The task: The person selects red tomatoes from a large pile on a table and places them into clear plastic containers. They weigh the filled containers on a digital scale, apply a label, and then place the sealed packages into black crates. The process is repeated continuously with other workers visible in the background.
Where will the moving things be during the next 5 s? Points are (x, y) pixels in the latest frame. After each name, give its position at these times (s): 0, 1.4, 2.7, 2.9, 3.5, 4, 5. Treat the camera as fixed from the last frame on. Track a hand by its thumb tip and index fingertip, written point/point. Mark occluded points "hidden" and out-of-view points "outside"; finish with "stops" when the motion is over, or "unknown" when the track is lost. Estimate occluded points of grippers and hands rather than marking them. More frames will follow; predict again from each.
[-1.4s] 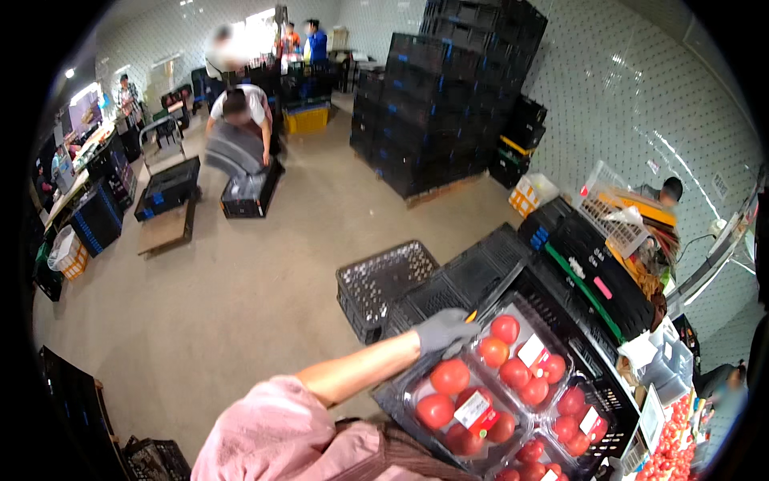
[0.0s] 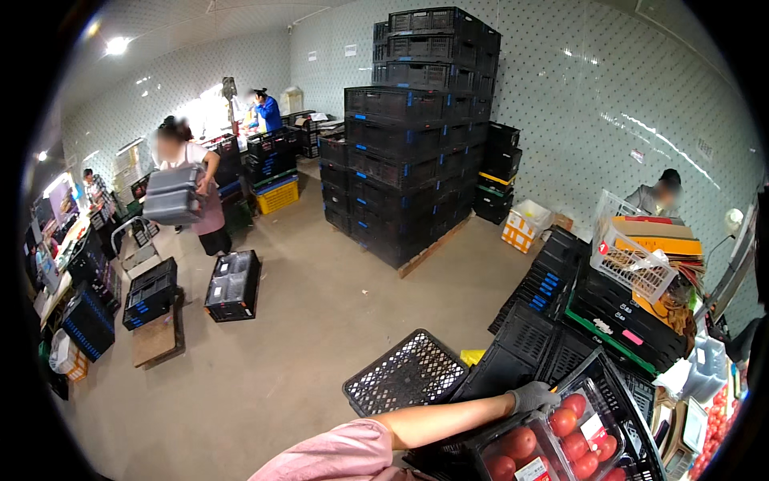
black crate of packed tomatoes: (565, 439) outside (442, 314) (464, 316) (467, 332) (448, 350) (429, 375)
left hand: (562, 398)/(546, 408) (409, 471)/(409, 466) (434, 302)/(431, 301) (457, 309)/(452, 309) (474, 328)/(467, 323) (466, 326)/(470, 319) (404, 437)/(408, 427)

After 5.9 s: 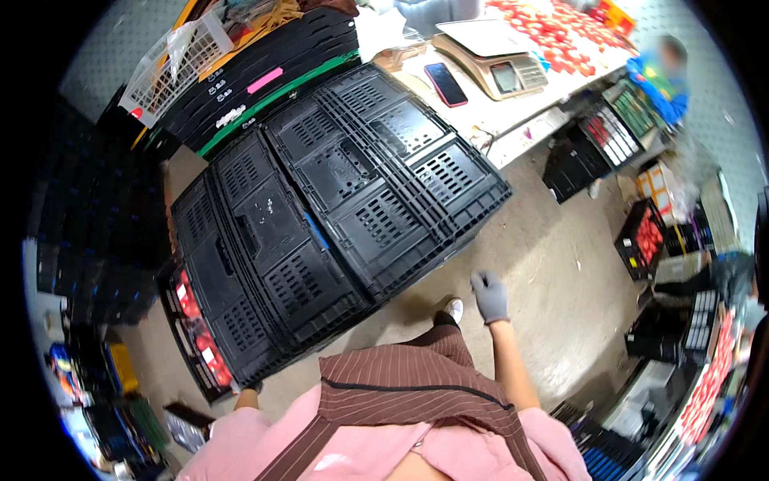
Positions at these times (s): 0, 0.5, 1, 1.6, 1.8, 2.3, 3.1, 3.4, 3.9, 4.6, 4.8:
empty black folding crate: (384, 174) (367, 174) (373, 165) (374, 150) (373, 157) (369, 170) (360, 160) (368, 147) (370, 162) stops
left hand: (256, 382)/(253, 378) (243, 371)/(239, 372) (376, 172)/(345, 169) (249, 208)/(240, 228) (250, 182)/(242, 203) (262, 185)/(248, 184) (475, 167)/(480, 191) (465, 132)/(429, 126) (445, 200)/(431, 204) (438, 205)/(426, 212) (439, 198)/(427, 206)
right hand: (473, 277)/(474, 278) (367, 163)/(368, 140) (389, 115)/(384, 88) (439, 92)/(420, 86) (428, 96)/(412, 103) (387, 138)/(377, 140) (325, 86)/(317, 87) (328, 94)/(311, 101) (354, 9)/(344, 9) (396, 68)/(392, 66) (392, 65)/(392, 65)

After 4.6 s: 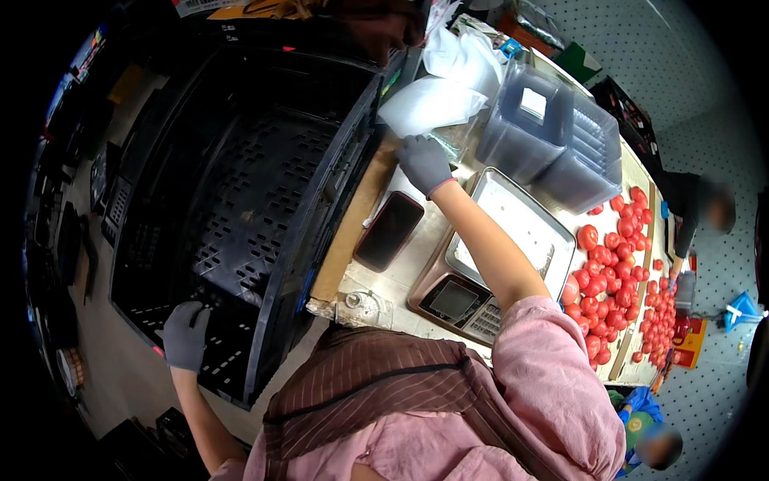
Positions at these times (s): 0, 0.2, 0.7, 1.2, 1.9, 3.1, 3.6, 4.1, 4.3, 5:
empty black folding crate: (246, 216) (243, 222) (373, 185) stops
small cardboard tag: hidden hidden (399, 144) (271, 141) (298, 132) (298, 132) hidden hidden hidden hidden
clear plastic clamshell container: hidden hidden hidden hidden hidden hidden (549, 180) (539, 268) stops
white liner sheet: hidden hidden hidden hidden hidden (436, 102) (486, 162) (538, 241) (518, 255) (527, 259)
left hand: (202, 314)/(197, 306) (204, 313)/(197, 306) (222, 290)/(212, 261) (256, 142)/(265, 127) (298, 100)/(301, 79) (445, 124)/(440, 106) (427, 47)/(421, 41) (579, 246)/(575, 229) (564, 243)/(549, 217) (504, 286)/(533, 256)
right hand: (405, 160)/(404, 154) (408, 153)/(409, 153) (418, 110)/(420, 111) (451, 192)/(448, 180) (578, 165)/(579, 159) (610, 151)/(610, 151) (581, 296)/(579, 286) (515, 327)/(518, 318) (534, 347)/(544, 341) (540, 348)/(547, 346)

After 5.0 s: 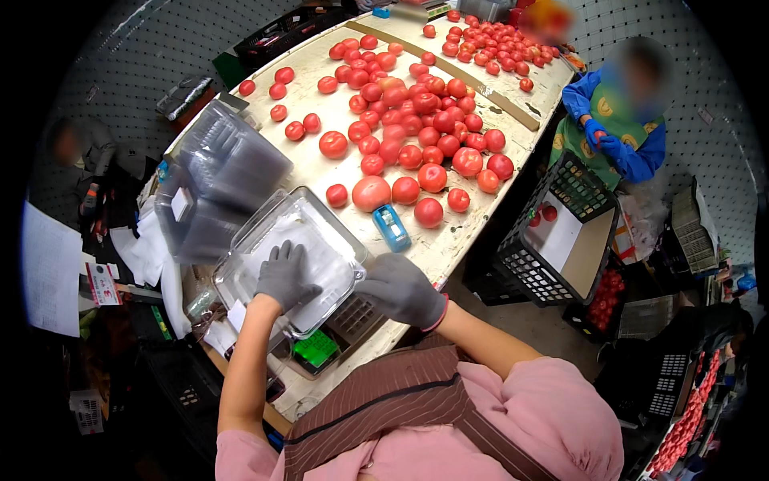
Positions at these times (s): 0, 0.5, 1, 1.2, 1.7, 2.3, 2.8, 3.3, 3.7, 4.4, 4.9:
clear plastic clamshell container: (292, 265) (287, 275) (286, 272) (286, 274) (284, 274) (283, 275) (285, 281) (282, 276) (281, 283) (288, 277) (277, 273)
white liner sheet: (298, 259) (286, 290) (286, 288) (286, 286) (284, 287) (285, 290) (285, 289) (292, 284) (288, 306) (302, 283) (282, 253)
red tomato: hidden hidden hidden hidden hidden hidden (282, 186) (249, 249) stops
red tomato: hidden hidden hidden hidden hidden hidden (315, 196) (281, 213) stops
left hand: (318, 291)/(301, 248) (294, 284)/(282, 266) (306, 288)/(293, 270) (315, 286)/(298, 268) (310, 282)/(296, 265) (308, 292)/(293, 273) (329, 297)/(314, 275) (331, 301)/(315, 275) (333, 306)/(315, 282) (335, 296)/(318, 277) (363, 303)/(339, 285)
right hand: (367, 295)/(364, 289) (402, 164)/(402, 140) (384, 171)/(382, 145) (390, 177)/(394, 147) (386, 190)/(384, 171) (390, 141)/(383, 139) (280, 198)/(271, 200) (298, 185)/(298, 160) (373, 135)/(360, 118) (367, 113)/(379, 105) (291, 299)/(269, 291)

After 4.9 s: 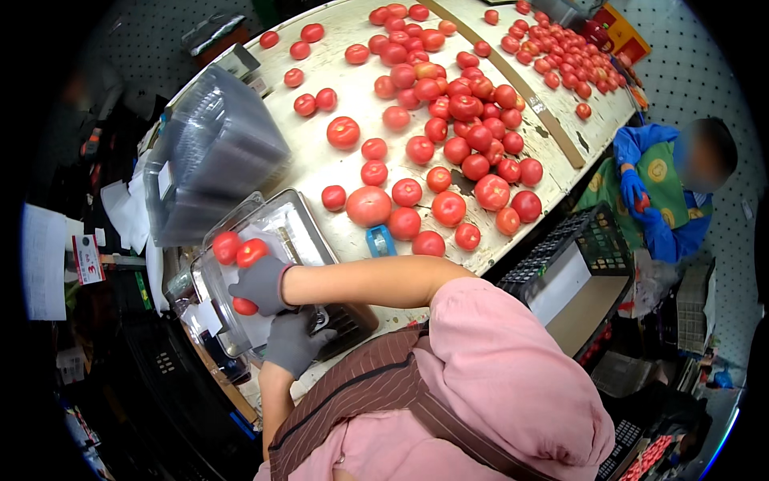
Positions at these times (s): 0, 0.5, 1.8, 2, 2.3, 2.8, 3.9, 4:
white liner sheet: (267, 247) (266, 299) (291, 296) (289, 303) stops
small red tomato: (245, 304) (243, 272) stops
left hand: (332, 337)/(314, 309) (311, 337)/(292, 306) (320, 345)/(305, 312) (290, 338)/(275, 313) (246, 327)/(236, 311) (190, 368)/(182, 359) (184, 356)/(175, 346) (185, 348)/(176, 336)
right hand: (264, 311)/(244, 296) (406, 140)/(424, 113) (242, 302)/(226, 277) (352, 246)/(350, 225) (451, 190)/(459, 176) (398, 198)/(404, 172) (340, 215)/(339, 201) (339, 217)/(337, 203)

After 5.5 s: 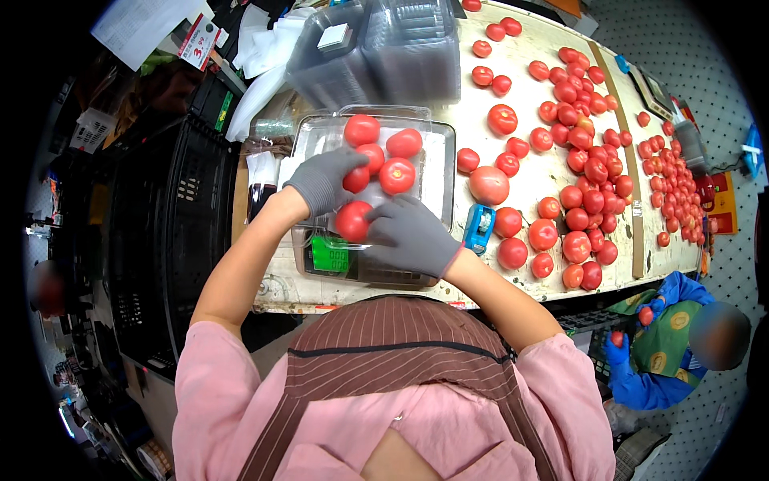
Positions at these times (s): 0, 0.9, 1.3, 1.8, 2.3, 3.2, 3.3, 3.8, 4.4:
red tomato: (396, 176) (393, 164) (380, 165) (384, 173) (454, 236) (532, 447) (546, 465) hidden hidden
left hand: (352, 192)/(360, 162) (375, 171)/(379, 145) (378, 165)/(375, 144) (379, 172)/(380, 149) (449, 235)/(457, 209) (513, 392)/(520, 387) (508, 383)/(514, 377) (453, 365)/(460, 353) (268, 203)/(280, 195)
right hand: (373, 247)/(378, 232) (384, 185)/(397, 156) (370, 187)/(386, 143) (372, 194)/(391, 153) (430, 247)/(469, 218) (535, 452)/(537, 442) (547, 454)/(548, 446) (534, 312)/(537, 302) (560, 209)/(559, 205)

